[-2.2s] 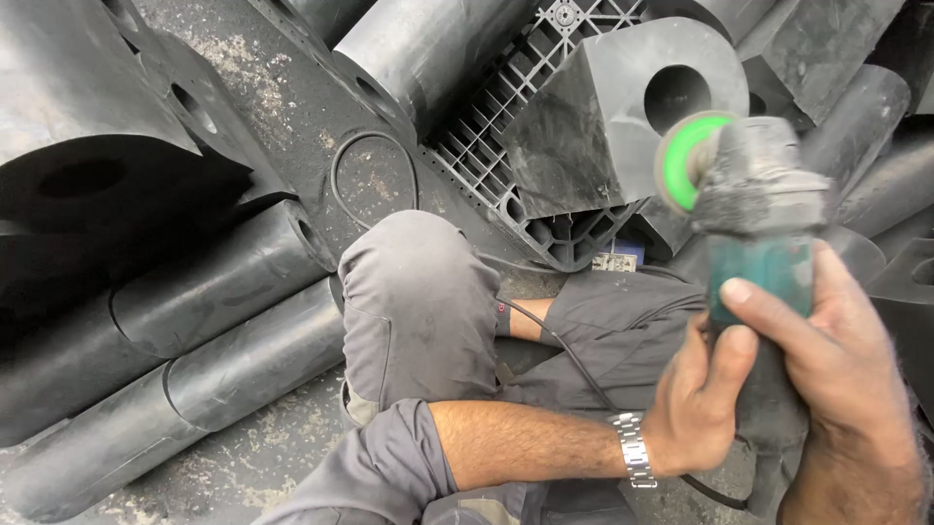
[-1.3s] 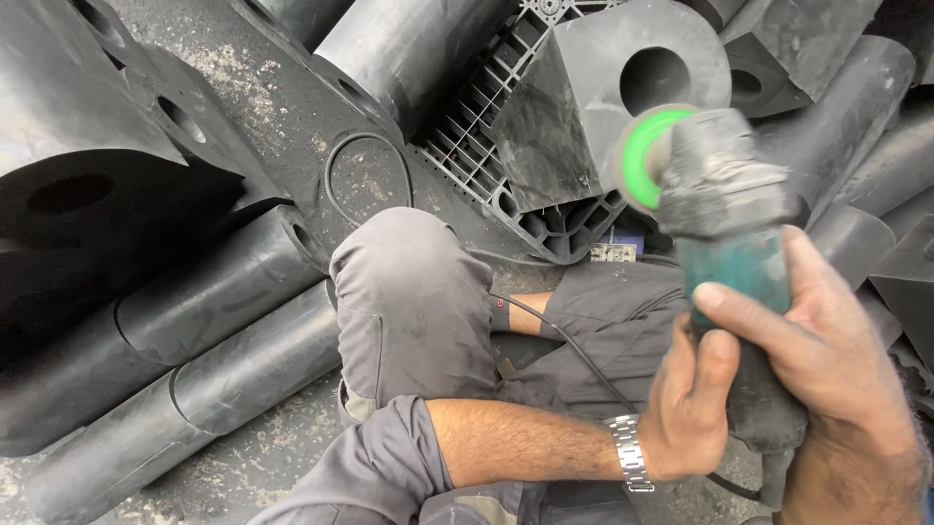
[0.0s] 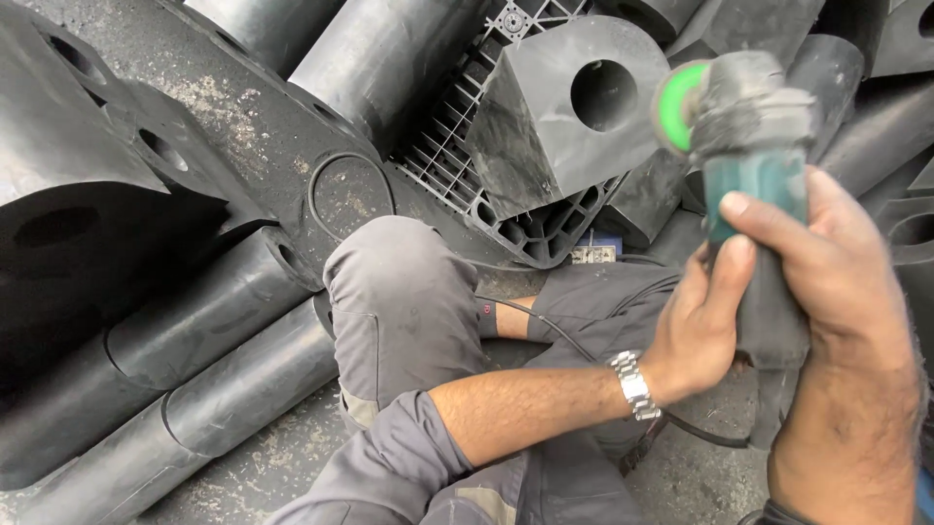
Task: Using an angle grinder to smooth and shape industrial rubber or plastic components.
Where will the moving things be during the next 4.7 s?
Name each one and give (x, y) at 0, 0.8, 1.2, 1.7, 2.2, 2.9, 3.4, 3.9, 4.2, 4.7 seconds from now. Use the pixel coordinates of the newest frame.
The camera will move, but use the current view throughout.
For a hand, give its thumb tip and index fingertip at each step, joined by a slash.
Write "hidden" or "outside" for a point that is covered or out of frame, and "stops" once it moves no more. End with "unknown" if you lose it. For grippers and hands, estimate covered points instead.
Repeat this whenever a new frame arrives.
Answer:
teal angle grinder with green disc: (754, 190) (733, 255) (764, 208) (690, 108) (726, 105) (649, 108) (642, 108) (665, 126) (665, 139) (659, 164)
left hand: (735, 252)/(732, 233) (724, 318)/(720, 289) (746, 269)/(735, 251) (681, 178)/(698, 165) (710, 170)/(724, 170) (638, 179)/(672, 159) (634, 179)/(674, 152) (659, 197)/(679, 172) (657, 204)/(680, 177) (644, 231)/(677, 205)
right hand: (736, 203)/(737, 180) (720, 273)/(722, 226) (747, 222)/(744, 197) (672, 134)/(680, 101) (710, 120)/(709, 113) (632, 132)/(635, 105) (627, 133)/(629, 112) (653, 146)/(653, 117) (651, 158)/(647, 125) (646, 183)/(644, 152)

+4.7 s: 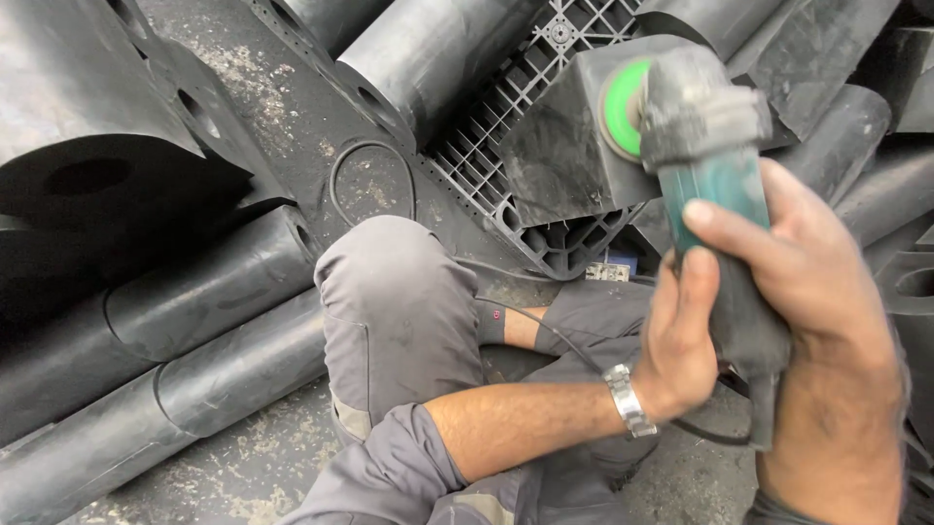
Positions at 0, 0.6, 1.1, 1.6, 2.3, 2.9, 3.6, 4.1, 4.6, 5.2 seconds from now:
teal angle grinder with green disc: (712, 193) (721, 157) (721, 146) (729, 138) (793, 140) (768, 133) (798, 175) (807, 206) (801, 253) (785, 243)
left hand: (693, 256)/(720, 235) (706, 225)/(729, 203) (711, 212)/(731, 194) (712, 206)/(734, 190) (766, 190)/(765, 198) (748, 194)/(749, 189) (777, 230)/(762, 227) (783, 259)/(783, 248) (780, 309)/(772, 286) (759, 294)/(761, 278)
right hand: (699, 209)/(695, 179) (710, 175)/(705, 145) (709, 163)/(709, 135) (716, 155)/(716, 138) (783, 142)/(764, 142) (759, 140)/(741, 140) (795, 181)/(777, 181) (801, 214)/(787, 212) (795, 261)/(783, 242) (775, 250)/(764, 233)

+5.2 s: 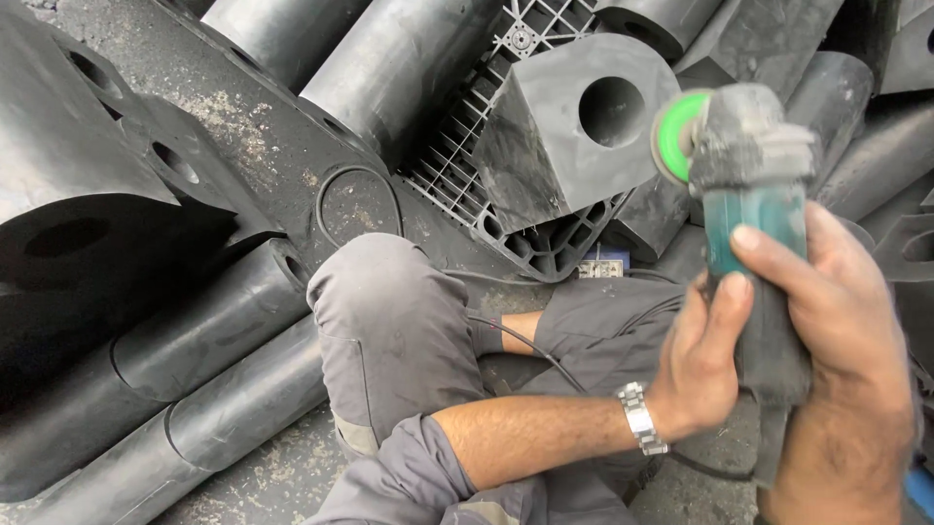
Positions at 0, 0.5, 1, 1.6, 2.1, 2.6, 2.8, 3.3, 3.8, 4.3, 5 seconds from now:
teal angle grinder with green disc: (754, 226) (751, 217) (752, 215) (750, 139) (744, 133) (742, 147) (693, 115) (697, 115) (714, 111) (697, 146) (690, 217)
left hand: (731, 282)/(738, 262) (729, 276)/(736, 258) (735, 273)/(741, 255) (725, 202)/(745, 207) (717, 188)/(743, 194) (719, 202)/(736, 197) (669, 178)/(711, 168) (670, 173)/(707, 166) (690, 166)/(724, 176) (682, 211)/(705, 191) (675, 280)/(686, 244)
right hand: (746, 234)/(736, 217) (743, 227)/(733, 205) (749, 226)/(737, 210) (747, 154)/(728, 148) (740, 139)/(720, 139) (739, 149)/(720, 152) (688, 123)/(675, 123) (696, 116)/(679, 127) (701, 113)/(686, 120) (691, 155)/(681, 137) (692, 230)/(680, 205)

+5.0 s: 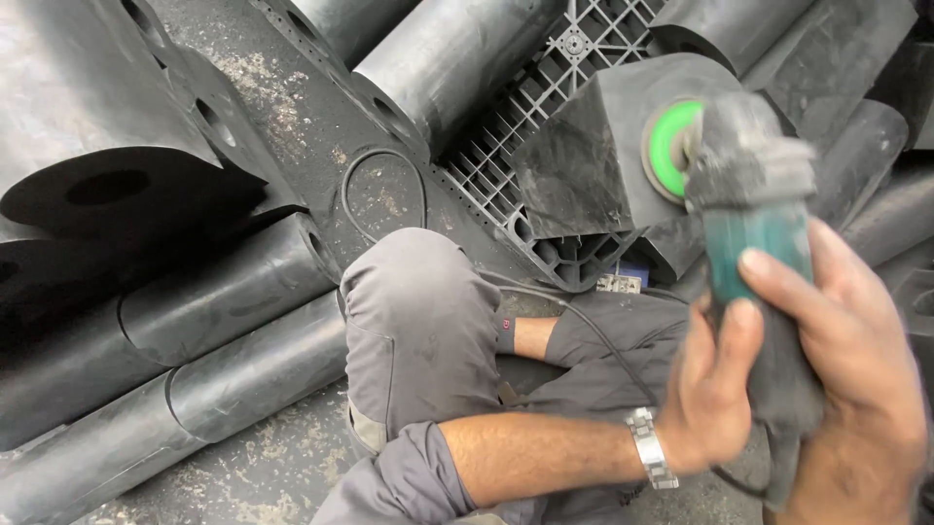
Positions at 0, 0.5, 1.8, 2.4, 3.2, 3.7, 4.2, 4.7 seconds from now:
teal angle grinder with green disc: (756, 248) (781, 299) (842, 347) (842, 360) (850, 326) (838, 221) (836, 233) (848, 254)
D-shaped black rubber block with bore: (620, 149) (620, 149) (624, 139) (625, 141) (649, 147) (639, 155) stops
left hand: (742, 310)/(744, 275) (771, 367)/(758, 333) (755, 240)/(703, 158) (697, 181)/(635, 155) (743, 153)/(680, 170) (842, 343)/(805, 339) (858, 362)/(820, 361) (870, 375)/(822, 366)
right hand: (754, 261)/(740, 234) (783, 315)/(764, 278) (872, 354)/(822, 338) (869, 375)/(823, 338) (863, 339)/(824, 303) (833, 226)/(817, 206) (837, 243)/(815, 224) (842, 261)/(821, 239)

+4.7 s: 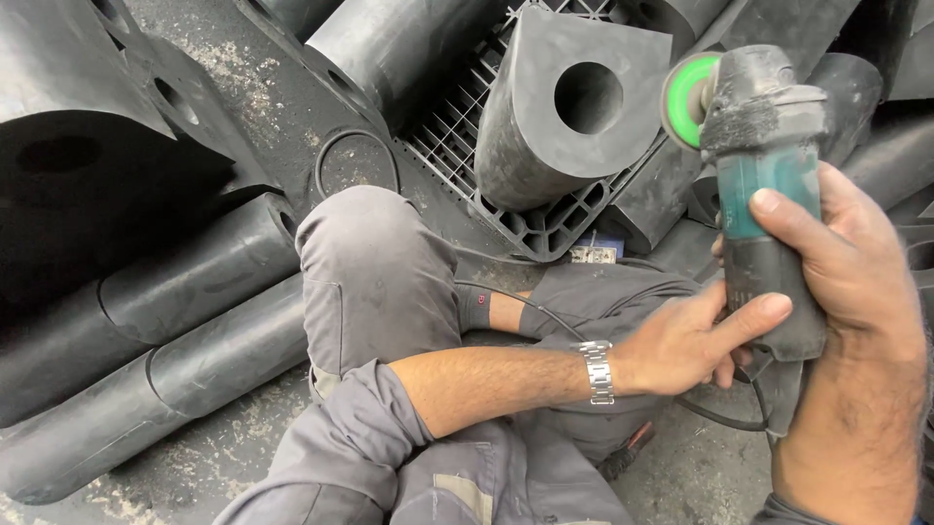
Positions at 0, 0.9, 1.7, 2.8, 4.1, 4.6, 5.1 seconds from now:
teal angle grinder with green disc: (768, 190) (777, 214) (762, 298) (791, 278) (754, 230) (757, 280) (810, 266)
D-shaped black rubber block with bore: (569, 114) (569, 114) (569, 114) (587, 128) stops
left hand: (784, 302)/(761, 309) (798, 344)/(741, 322) (792, 424)/(746, 375) (619, 135)/(582, 151) (757, 359)/(721, 354) (752, 410)/(707, 397) (788, 392)/(740, 387)
right hand: (761, 197)/(749, 181) (773, 216)/(748, 198) (759, 304)/(740, 281) (792, 279)/(766, 252) (744, 230)/(734, 219) (746, 280)/(737, 261) (806, 264)/(795, 258)

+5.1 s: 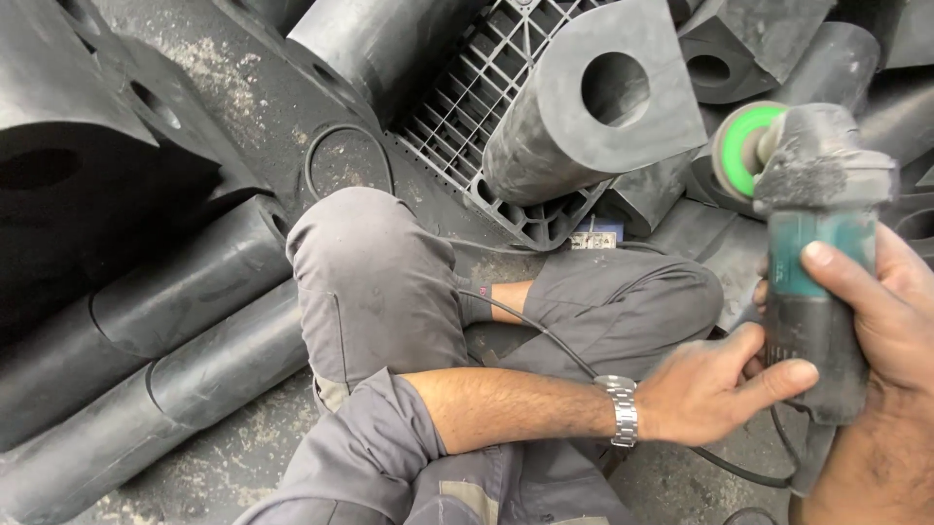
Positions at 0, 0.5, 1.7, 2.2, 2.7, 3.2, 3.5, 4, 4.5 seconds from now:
teal angle grinder with green disc: (820, 251) (775, 279) (788, 270) (739, 272) (695, 212) (676, 196) (758, 308) (757, 307) (751, 326)
left hand: (801, 383)/(748, 375) (780, 410)/(740, 389) (783, 403)/(745, 386) (756, 407)/(733, 358) (731, 349)/(714, 307) (713, 336)/(697, 289) (750, 433)/(708, 405) (649, 120)/(615, 24) (741, 286)/(734, 250)
right hand: (815, 249)/(802, 242) (763, 282)/(757, 251) (777, 273)/(767, 254) (725, 285)/(719, 249) (684, 226)/(677, 192) (664, 213)/(657, 184) (744, 313)/(740, 282) (766, 326)/(735, 295) (758, 345)/(732, 302)

